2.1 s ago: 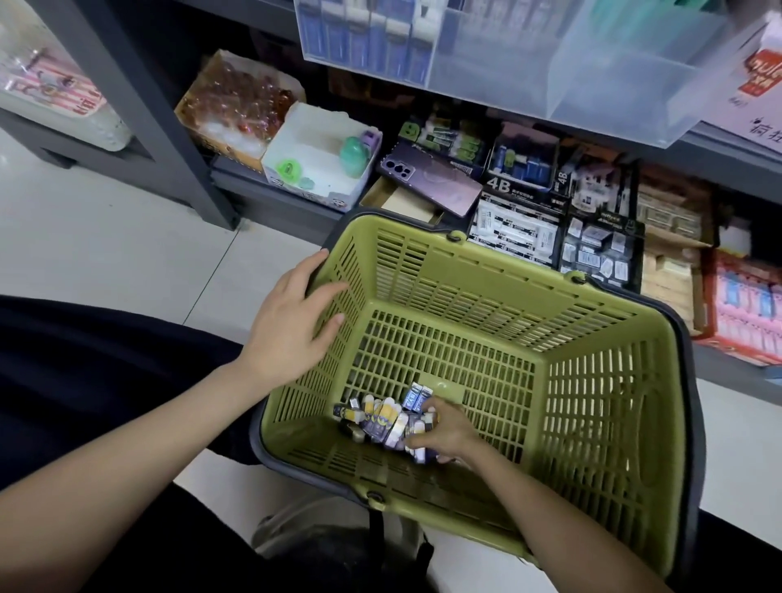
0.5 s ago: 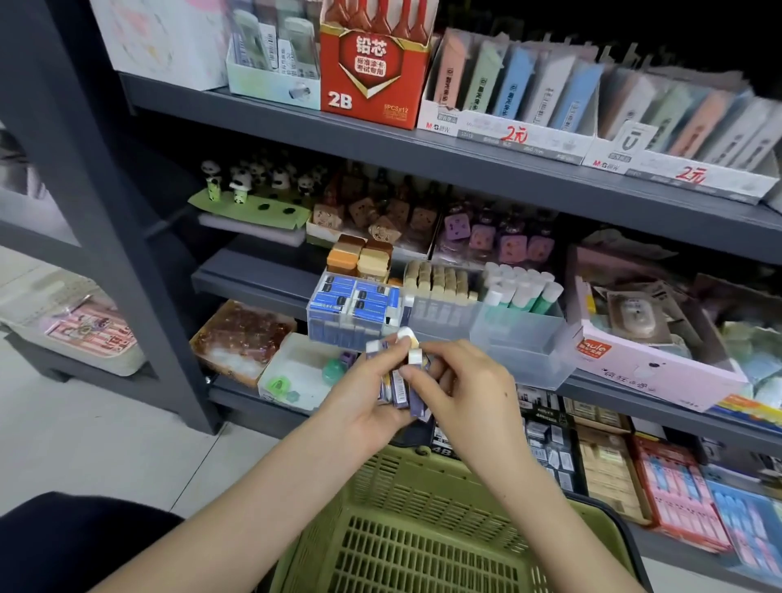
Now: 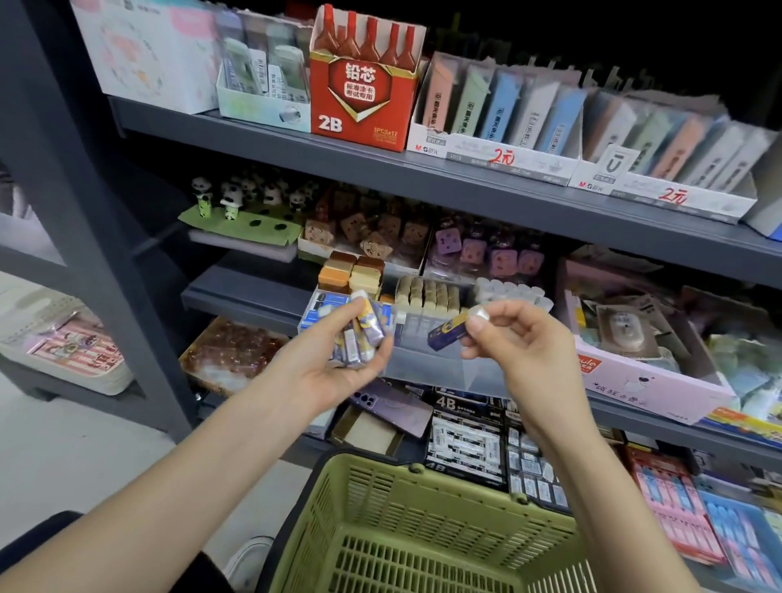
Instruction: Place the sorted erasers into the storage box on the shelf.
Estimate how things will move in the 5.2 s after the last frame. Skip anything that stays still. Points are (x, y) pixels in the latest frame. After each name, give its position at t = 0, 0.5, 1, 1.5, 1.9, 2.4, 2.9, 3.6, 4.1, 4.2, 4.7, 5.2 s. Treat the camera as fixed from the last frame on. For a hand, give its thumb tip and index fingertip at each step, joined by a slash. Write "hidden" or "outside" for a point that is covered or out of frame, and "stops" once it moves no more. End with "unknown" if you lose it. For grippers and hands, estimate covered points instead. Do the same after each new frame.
bunch of purple and yellow erasers: (354, 333) (321, 308) (340, 325) (335, 326) (322, 317) (331, 321) (334, 333) (383, 324) (341, 289) (340, 293) (348, 304) (353, 305)
purple and yellow eraser: (455, 328) (402, 328) hidden hidden hidden hidden hidden hidden hidden hidden hidden hidden
purple and yellow eraser: hidden hidden hidden (418, 301) (402, 332) hidden hidden hidden hidden hidden hidden hidden
purple and yellow eraser: hidden hidden hidden hidden hidden hidden (385, 333) (429, 313) (411, 334) (402, 342) hidden hidden
left hand: (371, 304)/(375, 314) (342, 278)/(345, 288) (366, 316)/(365, 302) (360, 312)/(364, 314) (345, 304)/(345, 309) (354, 324)/(356, 318) (362, 317)/(378, 324) (420, 322)/(431, 318) (364, 279)/(366, 285) (365, 280)/(368, 286) (373, 294)/(380, 298) (385, 297)/(386, 301)
right hand: (465, 316)/(471, 314) (400, 326)/(402, 319) (397, 296)/(386, 275) (430, 303)/(430, 291) (394, 334)/(400, 321) (402, 320)/(395, 310) (388, 343)/(396, 328) (436, 312)/(440, 288) (411, 327)/(410, 315) (404, 334)/(401, 325) (406, 330)/(406, 315) (444, 290)/(450, 279)

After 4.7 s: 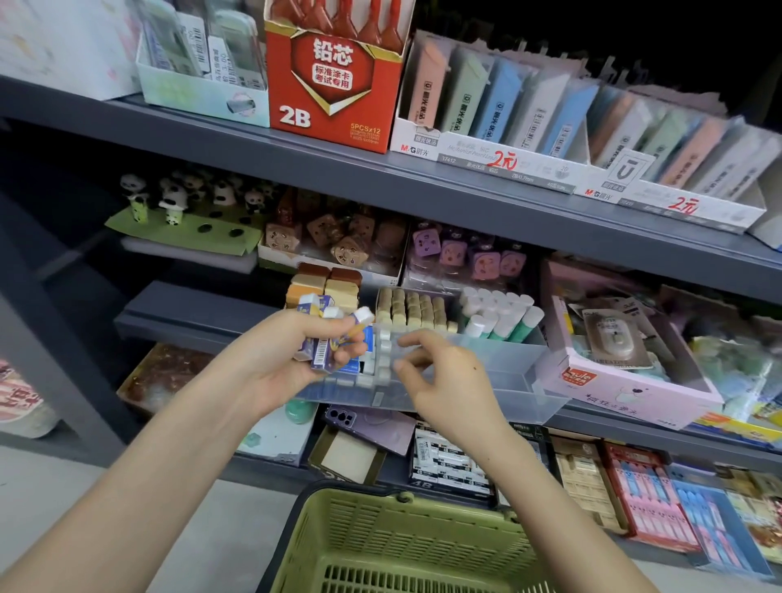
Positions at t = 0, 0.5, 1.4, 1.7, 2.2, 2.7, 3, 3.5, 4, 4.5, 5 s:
bunch of purple and yellow erasers: (326, 335) (332, 334) (346, 326) (364, 324) (334, 324) (336, 322) (339, 326) (366, 334) (341, 330) (370, 323) hidden
purple and yellow eraser: hidden hidden (363, 336) (395, 351) (398, 358) hidden hidden hidden hidden hidden hidden
purple and yellow eraser: hidden hidden hidden hidden hidden (377, 325) (405, 321) (429, 320) (402, 359) hidden hidden
purple and yellow eraser: hidden hidden hidden hidden hidden hidden (339, 326) (366, 334) (341, 330) (370, 323) (431, 361)
left hand: (356, 323)/(364, 323) (369, 322)/(371, 326) (377, 336)/(374, 323) (401, 341)/(403, 330) (353, 315)/(357, 317) (373, 333)/(377, 325) (379, 306)/(392, 321) (405, 326)/(415, 333) (349, 315)/(367, 315) (371, 333)/(382, 313) (380, 333)/(390, 316)
right hand: (394, 357)/(392, 338) (437, 312)/(445, 300) (399, 311)/(392, 309) (404, 324)/(401, 325) (397, 354)/(399, 344) (393, 330)/(395, 300) (404, 337)/(402, 321) (426, 327)/(434, 302) (401, 359)/(401, 348) (399, 335)/(408, 331) (431, 347)/(435, 339)

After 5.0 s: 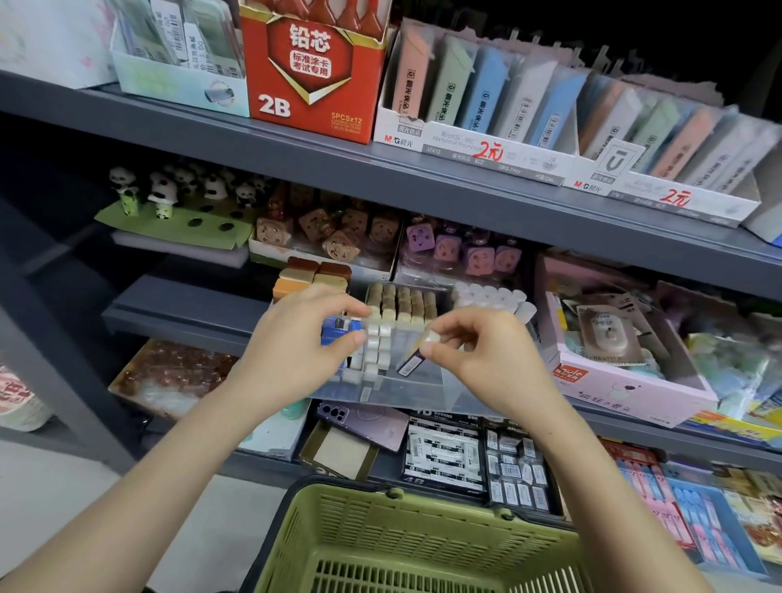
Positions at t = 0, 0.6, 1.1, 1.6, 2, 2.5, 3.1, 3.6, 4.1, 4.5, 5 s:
purple and yellow eraser: (417, 356) (387, 368) hidden hidden hidden hidden hidden hidden hidden hidden hidden
bunch of purple and yellow erasers: hidden hidden hidden outside outside outside outside (413, 533) (407, 488) (394, 435) (306, 360)
purple and yellow eraser: hidden hidden hidden hidden hidden hidden hidden (453, 490) (455, 438) (461, 402) (405, 334)
left hand: (365, 328)/(375, 310) (370, 361)/(393, 340) (366, 370)/(383, 344) outside/(302, 557) outside/(294, 571) outside/(291, 576) (416, 536)/(434, 541) (444, 500)/(449, 474) (451, 469)/(442, 445) (438, 429)/(438, 403) (332, 344)/(340, 335)
right hand: (417, 342)/(422, 334) (382, 363)/(386, 354) (400, 355)/(397, 352) outside outside outside outside/(371, 530) (431, 498)/(441, 425) (460, 415)/(447, 386) (482, 388)/(466, 377) (405, 327)/(411, 318)

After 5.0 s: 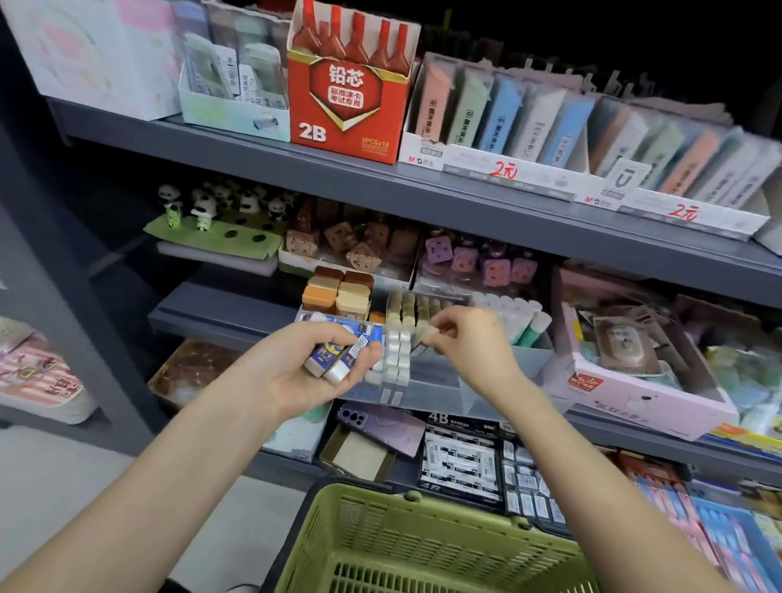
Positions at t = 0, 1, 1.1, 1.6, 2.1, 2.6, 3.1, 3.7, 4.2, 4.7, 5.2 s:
bunch of purple and yellow erasers: (335, 358) (364, 341) (356, 340) (399, 332) (355, 335) (351, 328) (378, 325) (349, 320) (358, 321) (375, 330) (398, 339)
purple and yellow eraser: hidden (384, 368) (407, 345) (442, 335) (461, 342) (416, 354) hidden hidden hidden hidden hidden
purple and yellow eraser: hidden hidden hidden hidden hidden hidden (400, 350) (426, 360) hidden hidden hidden
purple and yellow eraser: hidden hidden hidden hidden hidden hidden hidden hidden (371, 322) (444, 325) (444, 339)
purple and yellow eraser: hidden hidden hidden hidden hidden hidden hidden hidden hidden (372, 329) (394, 337)
left hand: (357, 346)/(365, 338) (403, 359)/(413, 345) (393, 342)/(403, 340) (437, 354)/(422, 334) (398, 333)/(389, 329) (370, 340)/(378, 335) (407, 345)/(418, 339) (369, 316)/(377, 319) (373, 328)/(377, 324) (406, 319)/(410, 334) (425, 343)/(430, 342)
right hand: (425, 334)/(430, 325) (400, 361)/(390, 342) (420, 355)/(420, 329) (440, 369)/(433, 368) (471, 334)/(470, 331) (411, 353)/(414, 341) (418, 335)/(409, 328) (424, 355)/(427, 344) (425, 350)/(423, 337) (432, 341)/(436, 337) (452, 339)/(462, 322)

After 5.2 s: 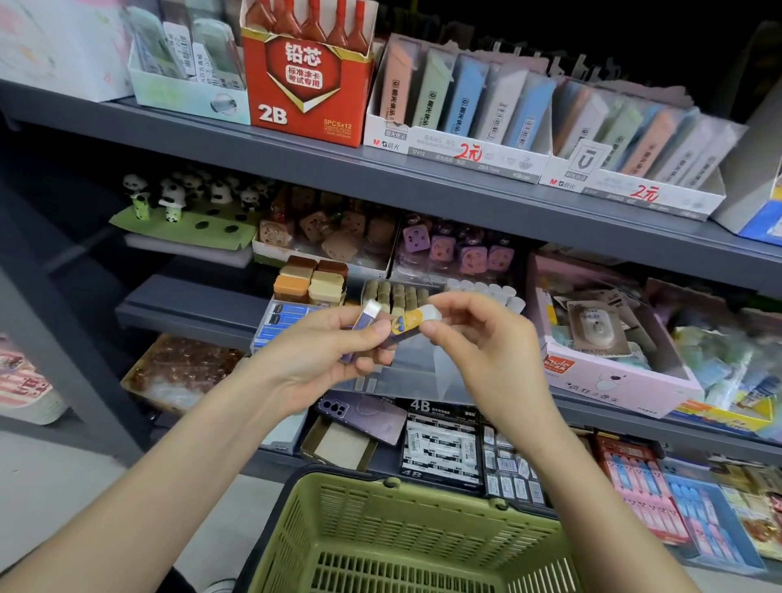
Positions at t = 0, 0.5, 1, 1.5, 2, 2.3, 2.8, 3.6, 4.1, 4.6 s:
bunch of purple and yellow erasers: (363, 323) (329, 317) (365, 324) hidden hidden hidden hidden hidden hidden hidden
purple and yellow eraser: (411, 322) (396, 353) hidden hidden hidden hidden hidden hidden hidden hidden
purple and yellow eraser: (363, 323) (330, 317) (366, 324) (439, 325) (402, 328) (403, 327) (400, 338) hidden hidden hidden
left hand: (392, 327)/(399, 326) (339, 303)/(350, 308) (364, 320)/(369, 317) (384, 321)/(386, 307) (387, 346)/(397, 326) (387, 349)/(396, 327) (304, 531)/(302, 505) (277, 585)/(271, 540) (274, 584)/(274, 532) (270, 587)/(273, 539)
right hand: (420, 322)/(427, 304) (391, 347)/(394, 332) (402, 335)/(393, 336) (448, 315)/(445, 307) (398, 329)/(399, 319) (407, 329)/(406, 312) outside outside outside outside

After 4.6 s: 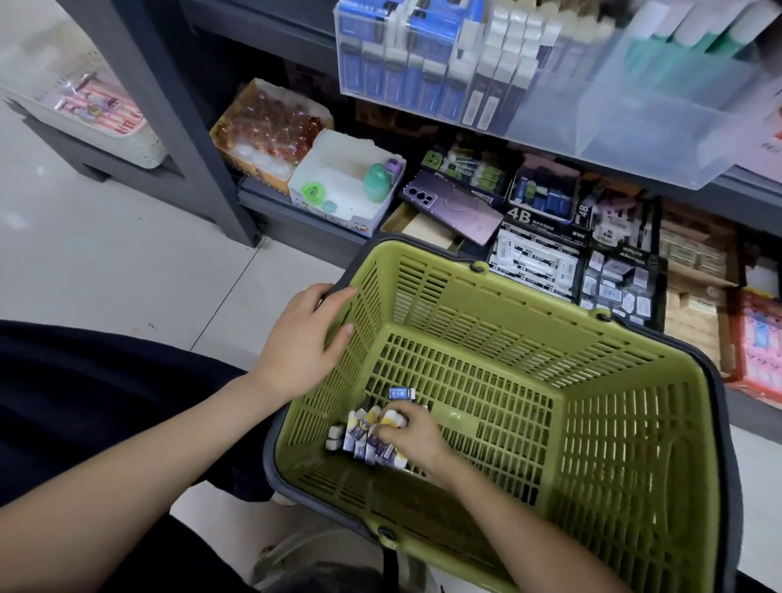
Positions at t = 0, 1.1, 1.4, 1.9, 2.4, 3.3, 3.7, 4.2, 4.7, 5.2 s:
bunch of purple and yellow erasers: (390, 428) (628, 23) outside outside outside outside outside outside outside outside
purple and yellow eraser: hidden hidden hidden outside (551, 56) hidden hidden hidden hidden hidden
purple and yellow eraser: hidden hidden hidden hidden outside outside (564, 55) hidden hidden hidden
purple and yellow eraser: hidden hidden hidden hidden hidden hidden hidden outside outside (546, 62)
left hand: (345, 328)/(349, 292) (613, 25)/(622, 36) outside outside outside outside outside outside outside outside
right hand: (375, 430)/(376, 416) outside (529, 40)/outside outside (561, 37)/(549, 43) outside (574, 32)/(580, 28) (563, 3)/outside outside (527, 58)/(547, 59)

